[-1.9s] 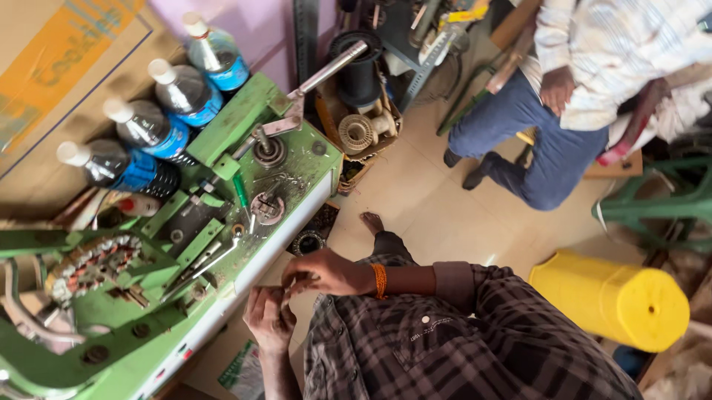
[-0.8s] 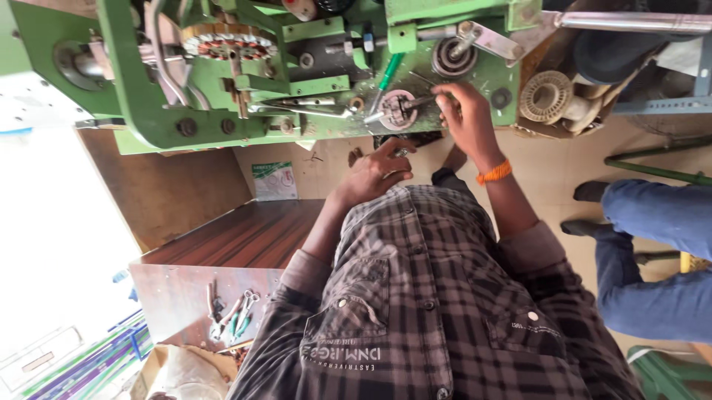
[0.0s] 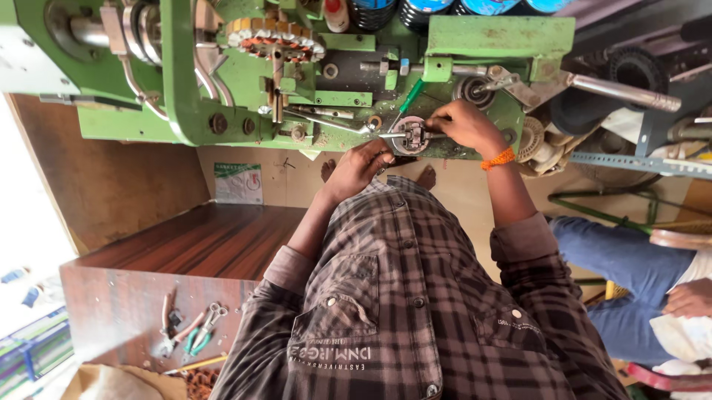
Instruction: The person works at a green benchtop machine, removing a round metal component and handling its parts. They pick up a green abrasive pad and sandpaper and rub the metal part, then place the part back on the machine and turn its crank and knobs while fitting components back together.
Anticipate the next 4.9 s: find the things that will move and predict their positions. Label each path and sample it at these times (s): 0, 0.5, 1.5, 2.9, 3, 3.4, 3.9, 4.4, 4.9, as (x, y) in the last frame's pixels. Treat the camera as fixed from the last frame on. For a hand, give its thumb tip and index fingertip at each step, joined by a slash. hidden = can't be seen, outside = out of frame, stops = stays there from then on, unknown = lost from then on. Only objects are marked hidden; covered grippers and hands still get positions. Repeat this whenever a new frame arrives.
left hand: (390, 158)/(388, 156) (353, 139)/(356, 141) (407, 167)/(407, 163) (398, 145)/(424, 131) (399, 145)/(424, 130) (397, 146)/(421, 129) (392, 147)/(417, 126) (395, 146)/(415, 130) (410, 155)/(418, 136)
right hand: (428, 124)/(431, 123) (453, 123)/(450, 123) (422, 173)/(420, 163) (421, 150)/(424, 150) (422, 151)/(425, 150) (421, 150)/(423, 146) (416, 151)/(419, 151) (503, 392)/(518, 394) (477, 152)/(474, 143)

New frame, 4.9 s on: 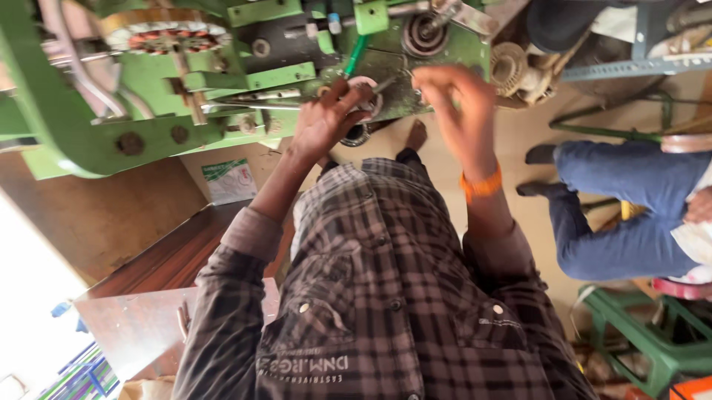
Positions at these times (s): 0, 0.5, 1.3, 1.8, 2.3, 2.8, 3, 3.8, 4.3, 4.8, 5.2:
left hand: (367, 115)/(369, 93) (352, 126)/(369, 111) (361, 116)/(362, 94) (361, 116)/(361, 95) (358, 116)/(358, 94) (366, 111)/(363, 93) (365, 109)/(361, 91) (361, 113)/(356, 95) (364, 111)/(359, 90) stops
right hand: (432, 96)/(426, 87) (376, 109)/(374, 105) (379, 98)/(376, 102) (379, 99)/(376, 102) (375, 105)/(374, 99) (381, 89)/(376, 78) (396, 87)/(390, 67) (399, 118)/(407, 118) (373, 109)/(379, 109) (375, 108)/(378, 104) (374, 101)/(382, 98)

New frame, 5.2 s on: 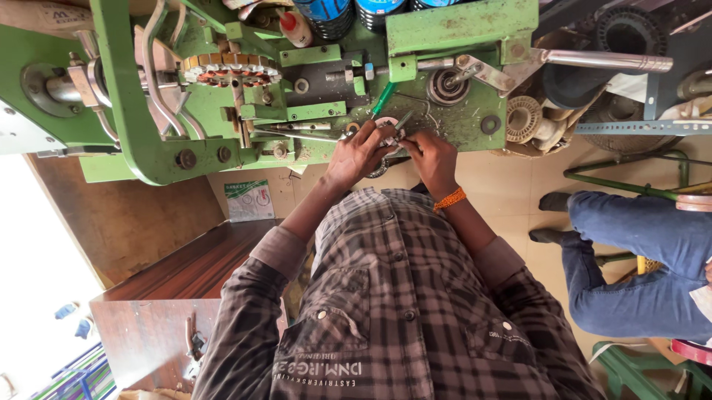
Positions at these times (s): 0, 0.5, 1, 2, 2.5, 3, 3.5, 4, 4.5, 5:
round metal component with flat wing plates: (387, 133) (387, 141) (388, 144) (382, 141) (379, 140) (378, 139) (379, 140) (382, 147) (387, 147) (390, 146)
thin dark hex key: (414, 97) (414, 97) (414, 97) (409, 143) (407, 164) (394, 160) (392, 160) (394, 178) (420, 156) (421, 153)
left hand: (394, 149)/(393, 131) (379, 155)/(395, 137) (394, 157)/(387, 134) (393, 150)/(382, 132) (387, 148)/(378, 131) (388, 147)/(376, 129) (388, 147)/(376, 130) (388, 157)/(382, 137) (395, 161)/(391, 137) (399, 162)/(397, 137)
right hand: (402, 142)/(409, 141) (439, 136)/(438, 127) (411, 145)/(412, 133) (418, 110)/(419, 107) (416, 169)/(415, 160) (401, 168)/(399, 166) (400, 164)/(397, 163) (401, 179)/(403, 177) (405, 155)/(407, 142) (410, 153)/(412, 143)

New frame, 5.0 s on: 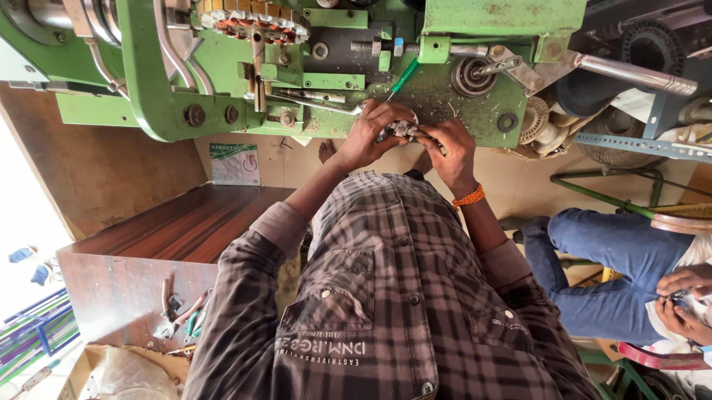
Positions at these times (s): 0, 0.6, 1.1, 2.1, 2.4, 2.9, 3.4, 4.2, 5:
thin dark hex key: (432, 140) (434, 140) (434, 141) (435, 143) (432, 128) hidden hidden (416, 142) (415, 139)
right hand: (419, 138)/(424, 128) (419, 140)/(425, 125) (475, 131)/(463, 114) (423, 133)/(422, 122) (427, 130)/(429, 119) (438, 112)/(445, 103) (464, 118)/(469, 110) (430, 149)/(435, 145) (428, 146)/(434, 144)

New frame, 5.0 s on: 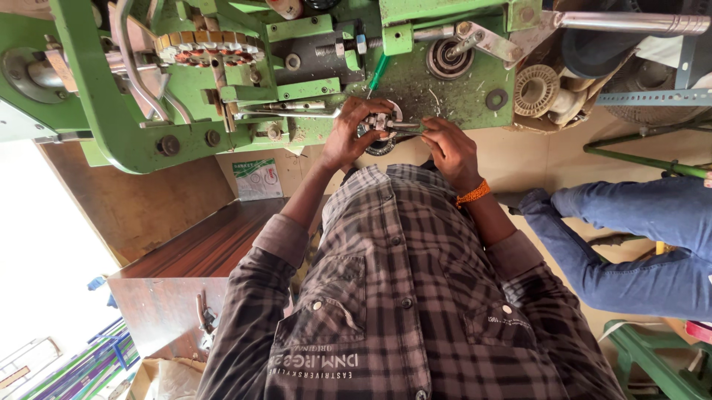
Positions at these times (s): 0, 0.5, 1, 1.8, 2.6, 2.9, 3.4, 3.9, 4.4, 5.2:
thin dark hex key: (408, 131) (407, 134) (436, 125) (420, 117) (417, 121) (416, 112) (425, 112) (423, 106) (424, 133) (418, 122)
right hand: (423, 136)/(429, 133) (427, 157)/(422, 135) (460, 112)/(449, 123) (436, 116)/(433, 114) (431, 133)/(425, 114) (438, 118)/(429, 107) (436, 121)/(431, 108) (441, 88)/(434, 105) (445, 132)/(438, 131) (438, 125)/(433, 121)

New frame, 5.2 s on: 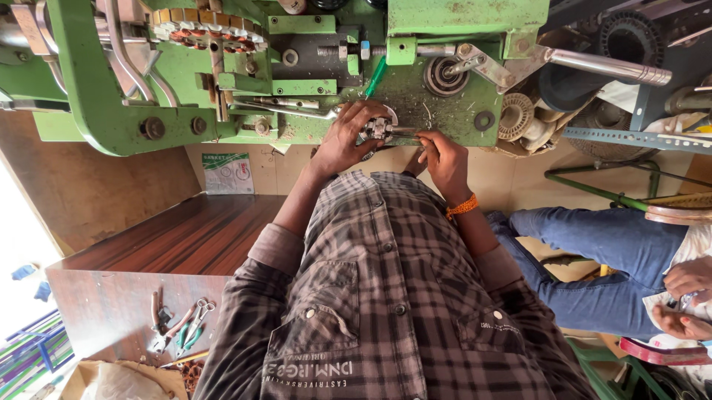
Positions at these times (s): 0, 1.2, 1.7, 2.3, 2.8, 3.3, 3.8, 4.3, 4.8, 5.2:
round metal component with flat wing plates: (379, 127) (386, 126) (386, 126) (384, 129) (384, 131) (391, 134) (426, 132) (434, 123) (406, 106) (387, 33)
thin dark hex key: (405, 134) (407, 140) (412, 141) (413, 129) (414, 131) (420, 133) hidden hidden hidden hidden
left hand: (382, 145)/(386, 114) (397, 143)/(381, 110) (395, 144)/(381, 111) (386, 147)/(392, 121) (386, 152)/(389, 121) (391, 149)/(395, 122) (416, 147)/(422, 121) (424, 149)/(430, 109) (383, 93)/(382, 82) (314, 122)/(309, 80)
right hand: (424, 139)/(419, 135) (424, 151)/(426, 144) (432, 149)/(424, 153) (429, 137)/(429, 128) (427, 137)/(429, 130) (434, 140)/(427, 138) (470, 133)/(473, 145) (482, 123)/(485, 127) (413, 136)/(433, 78) (374, 56)/outside

